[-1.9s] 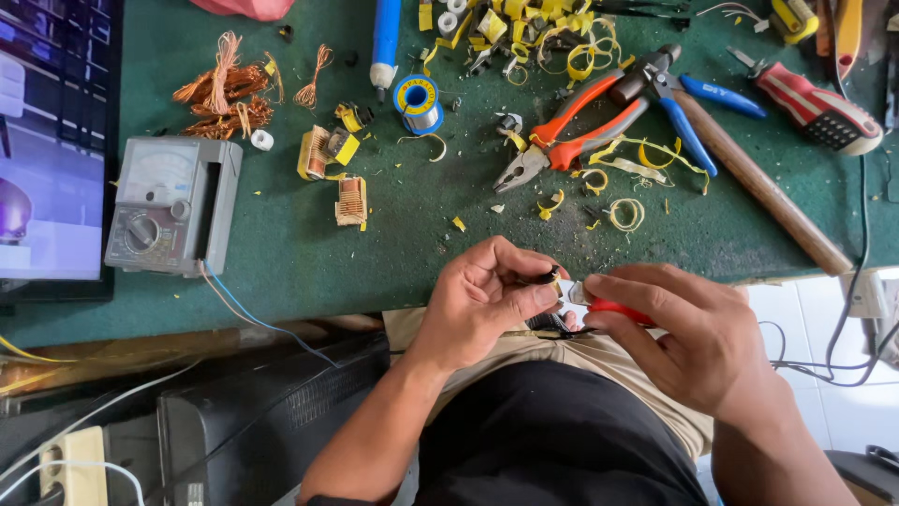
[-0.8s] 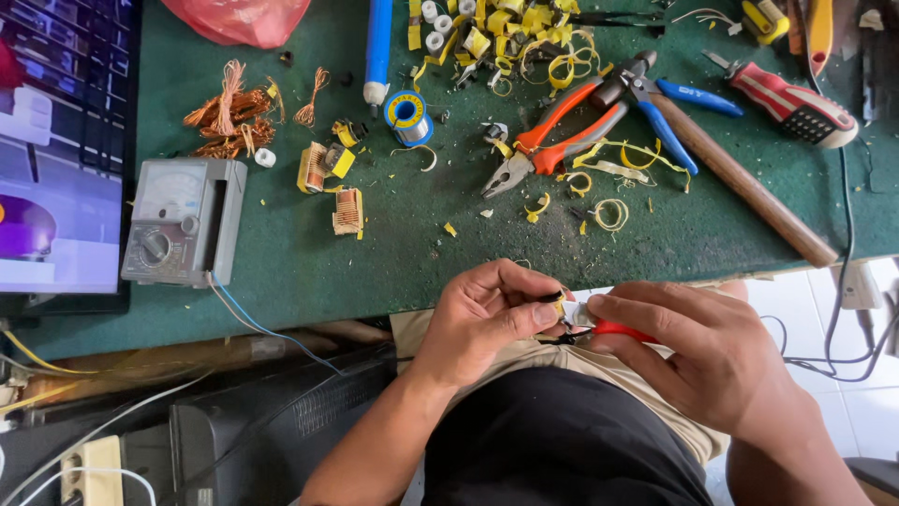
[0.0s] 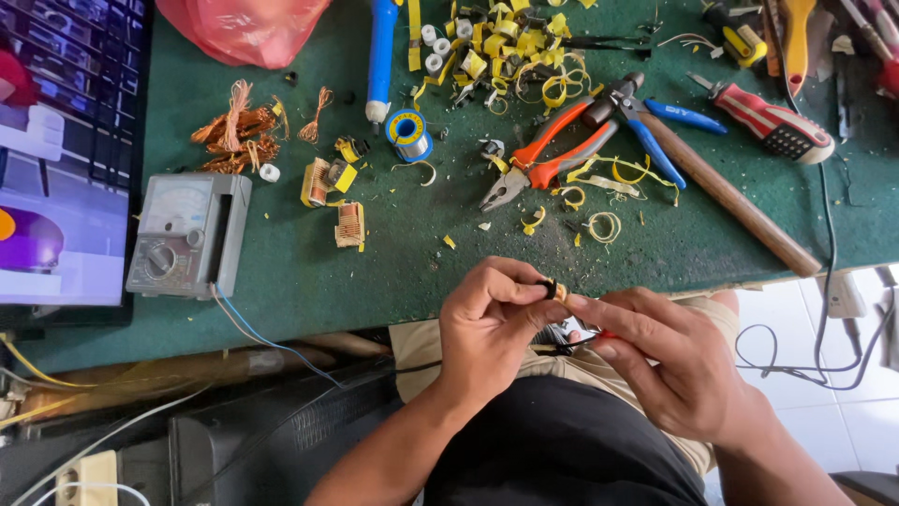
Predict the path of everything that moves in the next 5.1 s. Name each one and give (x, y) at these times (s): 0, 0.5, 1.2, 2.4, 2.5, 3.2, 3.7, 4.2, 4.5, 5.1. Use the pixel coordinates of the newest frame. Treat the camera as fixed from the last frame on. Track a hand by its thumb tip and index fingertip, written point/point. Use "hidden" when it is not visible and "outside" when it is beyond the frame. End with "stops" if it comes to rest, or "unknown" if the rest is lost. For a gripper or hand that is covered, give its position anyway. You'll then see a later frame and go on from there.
red utility knife: (604, 337) (603, 331) (643, 294) (644, 321) (651, 319) (676, 198) outside outside outside outside
small yellow-taped coil: (553, 291) (544, 279) (535, 271) (552, 319) (556, 316) (521, 207) (459, 58) (452, 50) (453, 67) (469, 66)
strip of yellow tape: hidden hidden (549, 291) (574, 317) (575, 313) (570, 196) (506, 25) (523, 13) (513, 29) (493, 51)
left hand: (561, 310)/(533, 306) (541, 296)/(541, 266) (525, 285)/(517, 266) (568, 336)/(555, 315) (565, 335)/(558, 312) (535, 218)/(520, 207) (480, 71)/(467, 46) (445, 69)/(450, 46) (439, 70)/(453, 51) (458, 73)/(467, 53)
right hand: (605, 344)/(577, 302) (610, 343)/(572, 302) (648, 299)/(641, 221) (588, 306)/(593, 320) (594, 304)/(598, 313) (612, 188)/(621, 199) outside outside outside/(588, 13) outside

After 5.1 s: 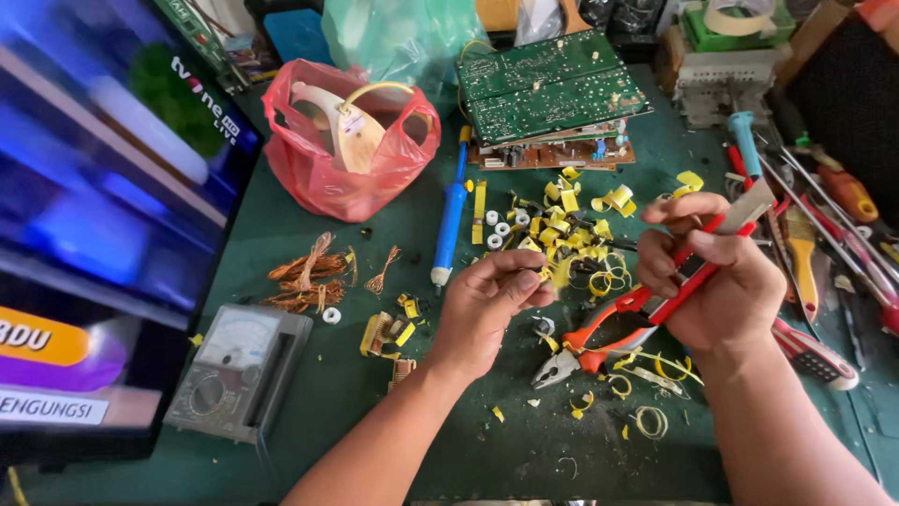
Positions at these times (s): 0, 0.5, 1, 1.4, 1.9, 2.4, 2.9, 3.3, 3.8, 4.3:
red utility knife: (702, 264) (617, 291) (687, 252) (613, 288) (589, 299) (584, 304) (580, 307) (557, 293) (581, 278) (582, 278)
small yellow-taped coil: (542, 274) (551, 294) (509, 264) (527, 264) (524, 269) (527, 272) (527, 278) (508, 272) (531, 263) (525, 269)
left hand: (534, 280)/(540, 262) (563, 307)/(553, 280) (501, 276)/(504, 251) (516, 282)/(529, 244) (520, 284)/(525, 254) (527, 291)/(523, 264) (531, 294)/(521, 274) (521, 297)/(510, 258) (523, 277)/(525, 253) (532, 285)/(517, 271)
right hand: (701, 251)/(677, 218) (558, 295)/(561, 284) (645, 242)/(652, 257) (569, 294)/(557, 256) (572, 310)/(568, 280) (564, 314)/(548, 274) (562, 311)/(541, 268) (560, 297)/(531, 265) (586, 280)/(564, 248) (584, 285)/(561, 250)

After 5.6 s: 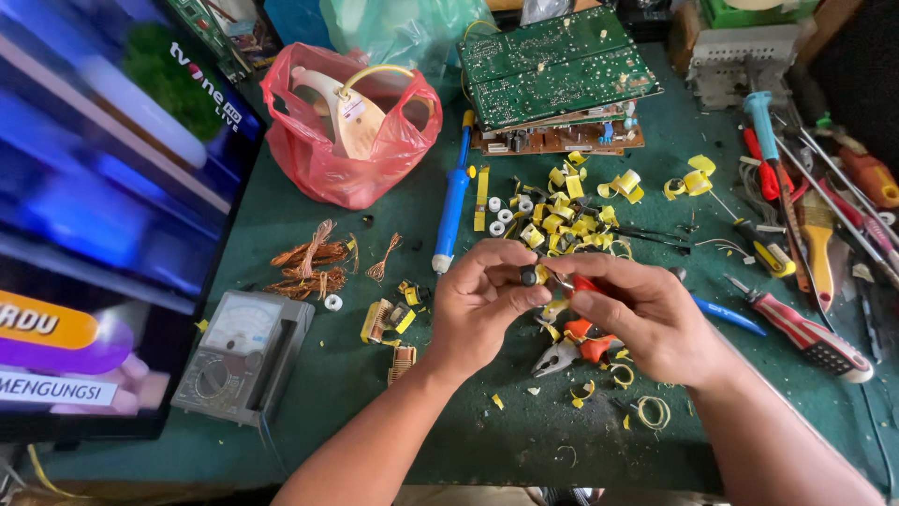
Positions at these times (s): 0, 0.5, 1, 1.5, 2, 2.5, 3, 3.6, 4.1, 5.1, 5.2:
red utility knife: (587, 288) (589, 280) (597, 268) (625, 276) (626, 279) (627, 287) (622, 308) (593, 293) (593, 281) (599, 299) (599, 297)
small yellow-taped coil: (534, 274) (536, 273) (524, 264) (510, 250) (530, 265) (553, 275) (561, 282) (536, 262) (544, 253) (530, 261) (531, 262)
left hand: (544, 298)/(528, 264) (536, 286)/(526, 262) (530, 280)/(518, 266) (498, 260)/(511, 232) (527, 279)/(531, 254) (545, 295)/(543, 274) (561, 290)/(552, 274) (535, 278)/(523, 255) (542, 277)/(538, 237) (534, 284)/(517, 259) (536, 286)/(515, 263)
right hand: (575, 297)/(546, 266) (590, 293)/(565, 261) (600, 284)/(574, 248) (616, 264)/(577, 210) (577, 292)/(576, 269) (571, 295)/(568, 273) (565, 294)/(575, 291) (564, 304)/(569, 266) (570, 279)/(560, 237) (560, 311)/(563, 281) (561, 308)/(567, 278)

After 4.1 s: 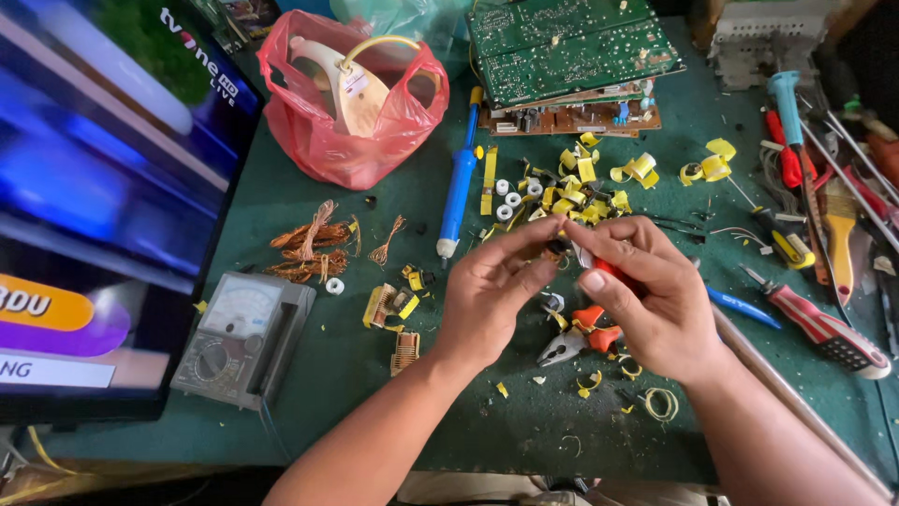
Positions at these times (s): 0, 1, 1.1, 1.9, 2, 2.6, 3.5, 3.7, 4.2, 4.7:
red utility knife: (610, 274) (615, 293) (616, 291) (608, 293) (609, 293) (608, 296) (609, 295) (612, 295) (618, 289) (615, 298)
small yellow-taped coil: (558, 243) (543, 251) (543, 252) (535, 256) (534, 256) (530, 257) (537, 251) (540, 255) (546, 255) (549, 263)
left hand: (555, 268)/(552, 225) (546, 275)/(529, 249) (548, 278)/(527, 253) (545, 277)/(518, 268) (545, 277)/(517, 269) (540, 278)/(513, 272) (540, 273)/(517, 253) (543, 277)/(521, 257) (545, 277)/(528, 251) (550, 283)/(533, 263)
right hand: (585, 271)/(575, 226) (573, 304)/(578, 273) (575, 301)/(582, 270) (571, 305)/(571, 275) (569, 306)/(571, 276) (567, 304)/(570, 272) (569, 305)/(568, 250) (574, 306)/(563, 246) (585, 295)/(573, 240) (578, 303)/(558, 259)

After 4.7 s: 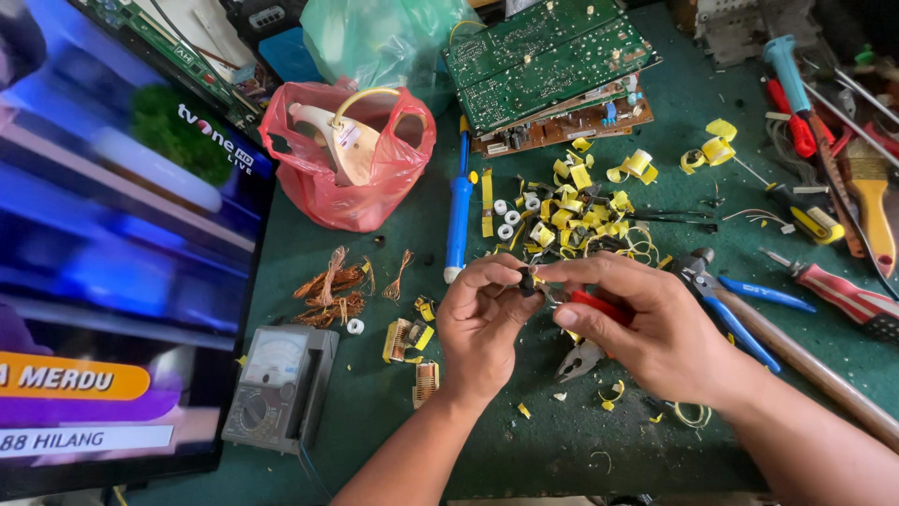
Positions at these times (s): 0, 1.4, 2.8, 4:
red utility knife: (597, 306) hidden (618, 284) (609, 275)
small yellow-taped coil: (531, 280) (510, 250) (543, 290) (534, 269)
left hand: (535, 299)/(514, 283) (510, 278)/(505, 229) (552, 303)/(530, 278) (527, 283)/(534, 253)
right hand: (559, 316)/(537, 275) (579, 282)/(547, 236) (574, 272)/(574, 276) (575, 304)/(577, 255)

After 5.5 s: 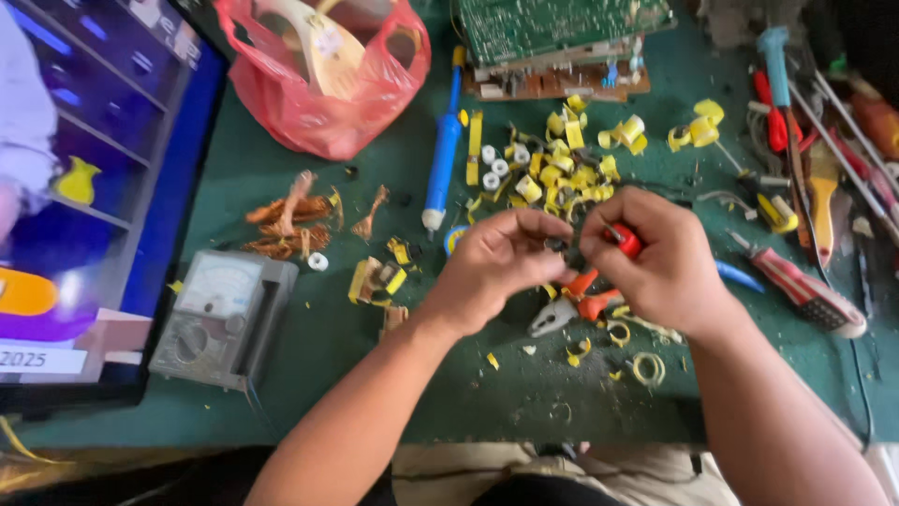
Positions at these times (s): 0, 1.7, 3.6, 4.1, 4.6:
red utility knife: (624, 240) hidden hidden hidden (610, 221)
small yellow-taped coil: (556, 245) hidden hidden hidden (471, 206)
left hand: (564, 272)/(570, 236) (468, 198)/(455, 184) (518, 226)/(508, 211) (500, 249)/(500, 228) (461, 213)/(461, 192)

